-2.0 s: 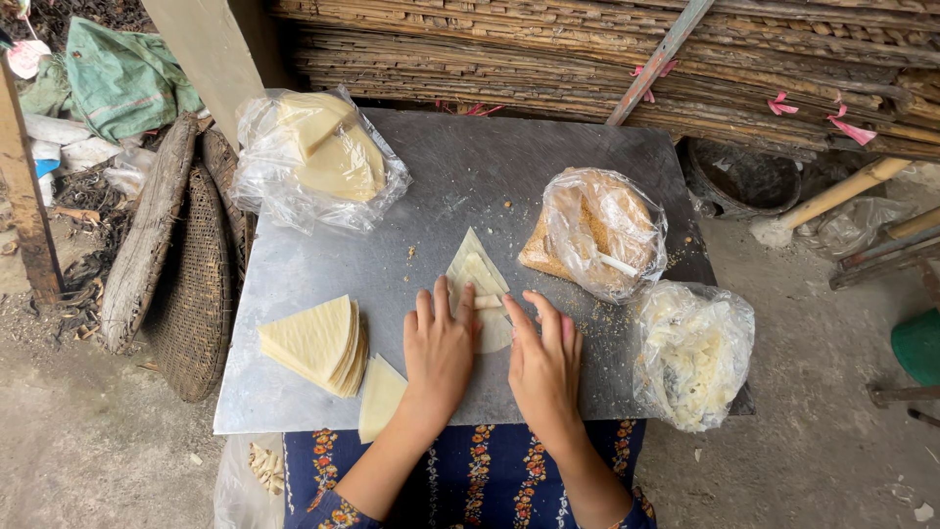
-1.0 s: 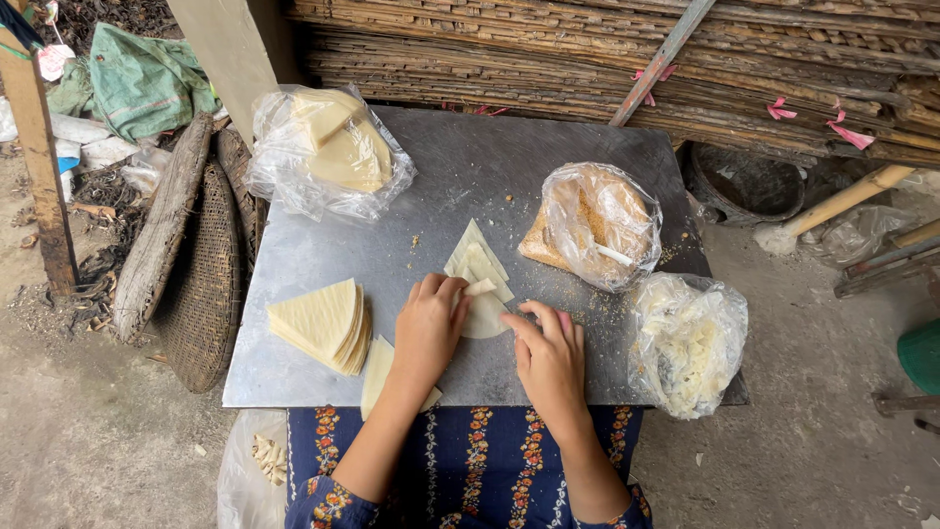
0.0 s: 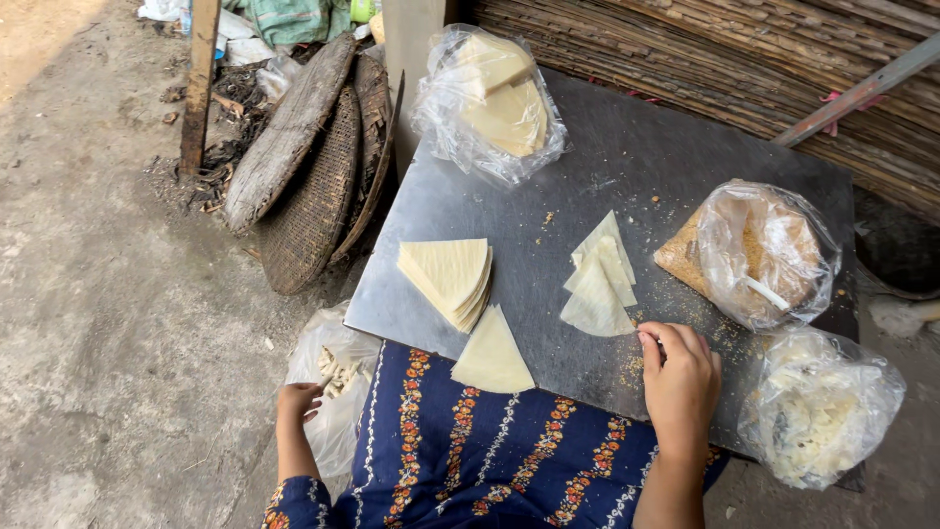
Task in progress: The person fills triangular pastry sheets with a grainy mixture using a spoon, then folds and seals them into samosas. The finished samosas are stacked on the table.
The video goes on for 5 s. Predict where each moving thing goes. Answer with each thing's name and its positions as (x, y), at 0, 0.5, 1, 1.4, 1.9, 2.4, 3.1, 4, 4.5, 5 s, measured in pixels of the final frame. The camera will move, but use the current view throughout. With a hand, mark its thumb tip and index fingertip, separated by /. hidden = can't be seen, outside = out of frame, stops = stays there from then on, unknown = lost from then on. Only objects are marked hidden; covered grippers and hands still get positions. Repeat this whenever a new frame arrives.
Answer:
white plastic spoon: (764, 291) (764, 291) (740, 293) (750, 294) (766, 324) (588, 379) (580, 385) (782, 326) (747, 298) (747, 298)
triangular pastry wrapper: (595, 307) (595, 307) (588, 307) (571, 329) (571, 375) (559, 381) (562, 379) (571, 374) (567, 376) (562, 376)
left hand: (340, 365)/(339, 364) (356, 314)/(358, 295) (548, 317)/(561, 309) (543, 355)/(551, 338) (530, 415)/(540, 393) (506, 418)/(527, 388) (516, 403)/(524, 388) (532, 400)/(549, 373) (526, 415)/(539, 392) (520, 411)/(526, 393)
right hand: (643, 333)/(644, 326) (761, 304)/(770, 289) (742, 287)/(731, 277) (767, 310)/(753, 295) (780, 356)/(771, 341) (619, 413)/(606, 398) (615, 425)/(607, 410) (806, 370)/(800, 355) (615, 397)/(625, 386) (567, 413)/(573, 405)

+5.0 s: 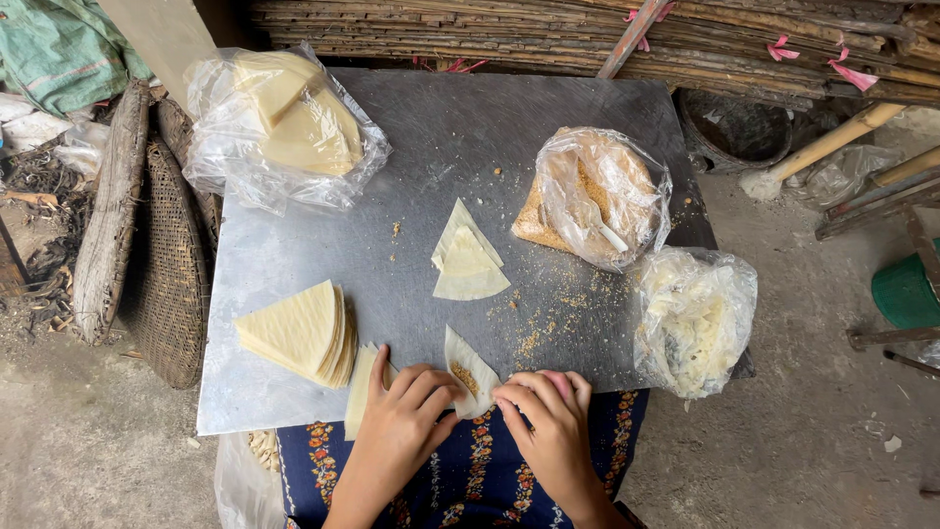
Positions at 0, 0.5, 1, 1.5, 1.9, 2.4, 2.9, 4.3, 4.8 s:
triangular pastry wrapper: (470, 376) (469, 374) (464, 366) (462, 367) (460, 360) (455, 351) (455, 360) (456, 346) (456, 343)
left hand: (455, 417)/(453, 398) (455, 415)/(454, 397) (458, 405)/(456, 392) (459, 418)/(458, 388) (456, 399)/(453, 389) (451, 360)/(445, 347) (451, 373)/(446, 364) (447, 365)/(444, 345) (450, 363)/(446, 338)
right hand: (498, 400)/(500, 391) (499, 398)/(499, 388) (485, 400)/(487, 375) (475, 407)/(488, 387) (465, 411)/(469, 379) (460, 354)/(465, 349) (463, 366)/(459, 357) (466, 362)/(458, 338) (465, 353)/(462, 329)

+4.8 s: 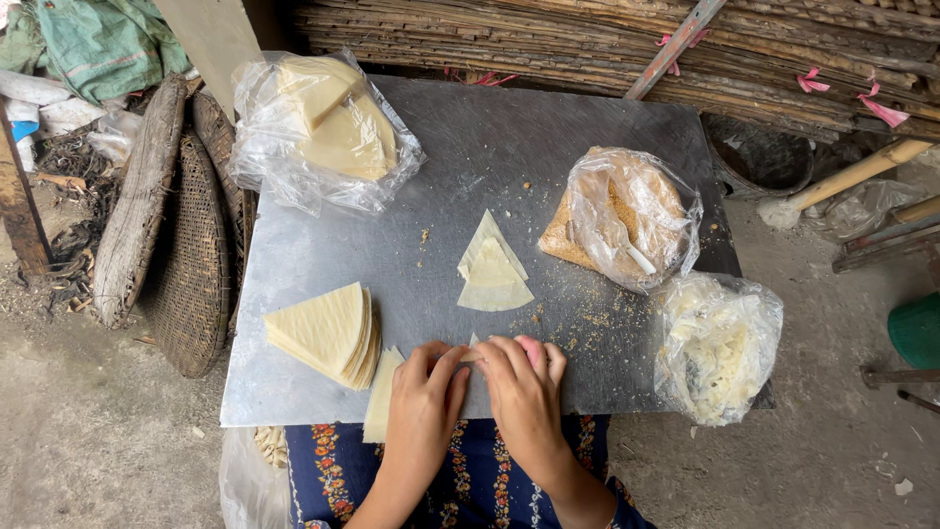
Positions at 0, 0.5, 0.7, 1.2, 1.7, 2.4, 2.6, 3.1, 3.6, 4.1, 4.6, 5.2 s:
white plastic spoon: (639, 259) (639, 259) (639, 259) (639, 259) (625, 236) (611, 214) (625, 215) (582, 312) (509, 374) (556, 343) (643, 252) (649, 256)
triangular pastry wrapper: (472, 353) (481, 319) (402, 365) hidden hidden hidden hidden hidden hidden hidden hidden hidden
triangular pastry wrapper: (493, 284) (493, 284) (493, 284) (493, 284) (493, 284) (490, 264) (491, 268) (508, 358) (501, 383) (508, 384) (511, 382) (503, 377)
triangular pastry wrapper: (489, 240) (489, 240) (489, 240) (489, 240) (489, 240) (500, 252) (506, 266) (495, 313) stops
left hand: (465, 373)/(462, 347) (470, 330)/(467, 308) (393, 388)/(382, 364) (282, 445)/(260, 438) (301, 391)/(302, 379) (461, 275)/(464, 263) (476, 283)/(473, 272) (464, 371)/(471, 354) (464, 397)/(465, 376) (472, 400)/(480, 370) (485, 412)/(490, 379) (486, 415)/(490, 390)
right hand: (480, 364)/(479, 340) (522, 342)/(527, 308) (538, 344)/(544, 314) (536, 350)/(529, 331) (643, 251)/(646, 239) (621, 216)/(631, 208) (647, 224)/(643, 214) (611, 334)/(600, 316) (545, 396)/(537, 376) (583, 364)/(584, 356) (639, 284)/(652, 265) (522, 405)/(525, 387)

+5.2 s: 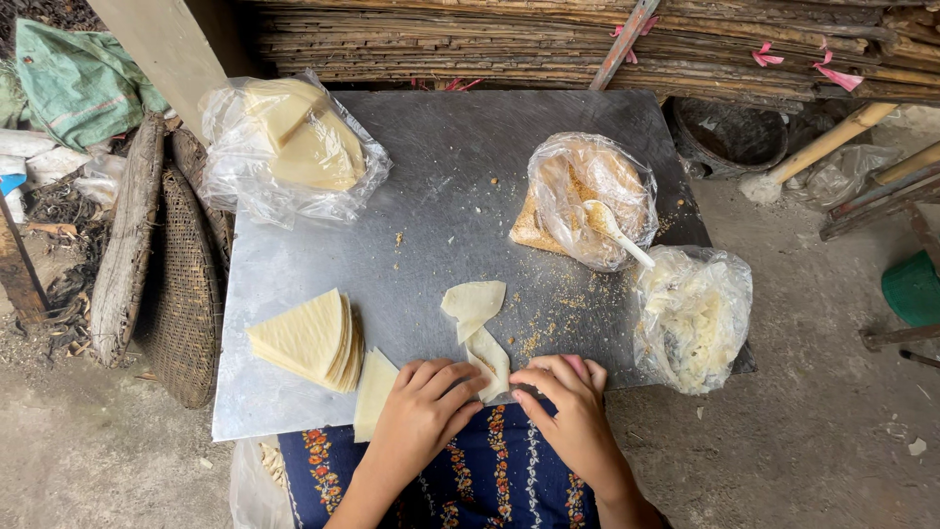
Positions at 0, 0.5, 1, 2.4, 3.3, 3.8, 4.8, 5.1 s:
triangular pastry wrapper: (488, 366) (488, 368) (483, 360) (477, 349) (478, 361) (475, 361) (479, 345) (481, 344)
triangular pastry wrapper: (473, 304) (473, 304) (473, 304) (473, 304) (473, 304) (473, 304) (455, 331) (432, 314)
left hand: (481, 409)/(481, 383) (480, 408)/(476, 386) (475, 385)/(472, 375) (474, 367)/(472, 353) (481, 386)/(476, 363) (482, 386)/(473, 362) (437, 343)/(431, 339) (418, 310)/(410, 289)
right hand: (516, 395)/(517, 378) (510, 392)/(510, 366) (492, 390)/(493, 368) (486, 371)/(484, 347) (490, 377)/(489, 355) (495, 385)/(491, 359) (495, 357)/(489, 332) (489, 365)/(490, 334)

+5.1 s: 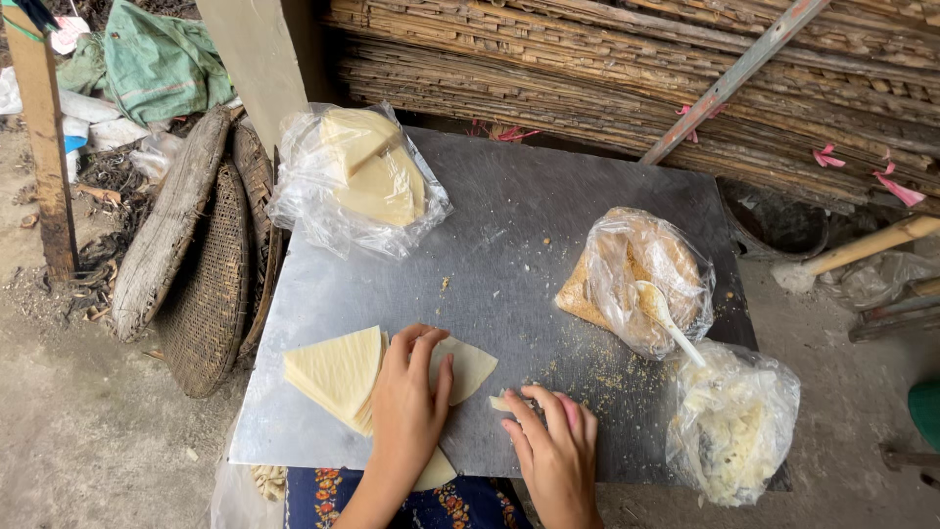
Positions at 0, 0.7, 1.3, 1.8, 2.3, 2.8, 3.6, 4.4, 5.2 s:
white plastic spoon: (665, 320) (665, 320) (665, 320) (665, 320) (665, 320) (665, 320) (651, 296) (635, 264) (599, 350)
triangular pastry wrapper: (502, 403) (509, 390) (527, 414) (491, 463) (264, 474) (245, 493) hidden hidden hidden
triangular pastry wrapper: (464, 369) (457, 361) (457, 361) (457, 361) (457, 361) (457, 361) (456, 329) (496, 382) (493, 397)
left hand: (445, 355)/(441, 333) (496, 412)/(498, 377) (506, 427)/(503, 414) (467, 465)/(476, 470) (252, 473)/(261, 468) (258, 465)/(251, 469) (450, 349)/(455, 331) (472, 400)/(488, 388) (452, 430)/(460, 408)
right hand: (504, 423)/(511, 391) (530, 434)/(541, 393) (539, 487)/(556, 442) (483, 522)/(482, 478) (523, 494)/(515, 467) (509, 504)/(496, 482) (658, 305)/(668, 288) (647, 254)/(641, 245) (641, 378)/(624, 367)

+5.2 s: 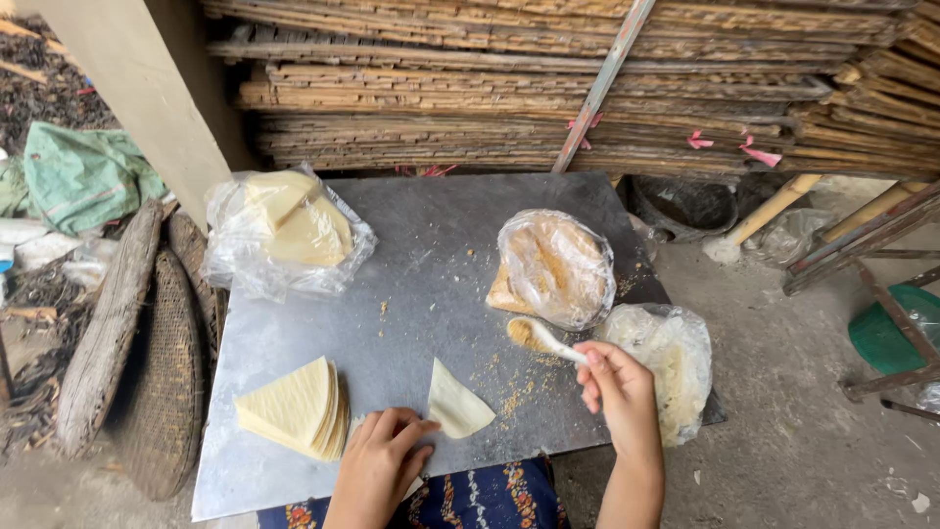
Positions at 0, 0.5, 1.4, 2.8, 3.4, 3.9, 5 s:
white plastic spoon: (543, 339) (473, 406) (579, 282) stops
triangular pastry wrapper: (457, 404) (457, 404) (457, 409) (449, 408) (453, 419) stops
left hand: (427, 450)/(431, 427) (429, 437)/(420, 432) (430, 448)/(439, 426) (443, 435)/(438, 430) (445, 456)/(442, 440) (450, 469)/(446, 441) (449, 437)/(446, 429)
right hand: (590, 357)/(574, 352) (533, 437)/(511, 410) (602, 307)/(607, 287) (465, 438)/(465, 424) (472, 466)/(468, 433) (484, 444)/(479, 432) (462, 435)/(464, 417)

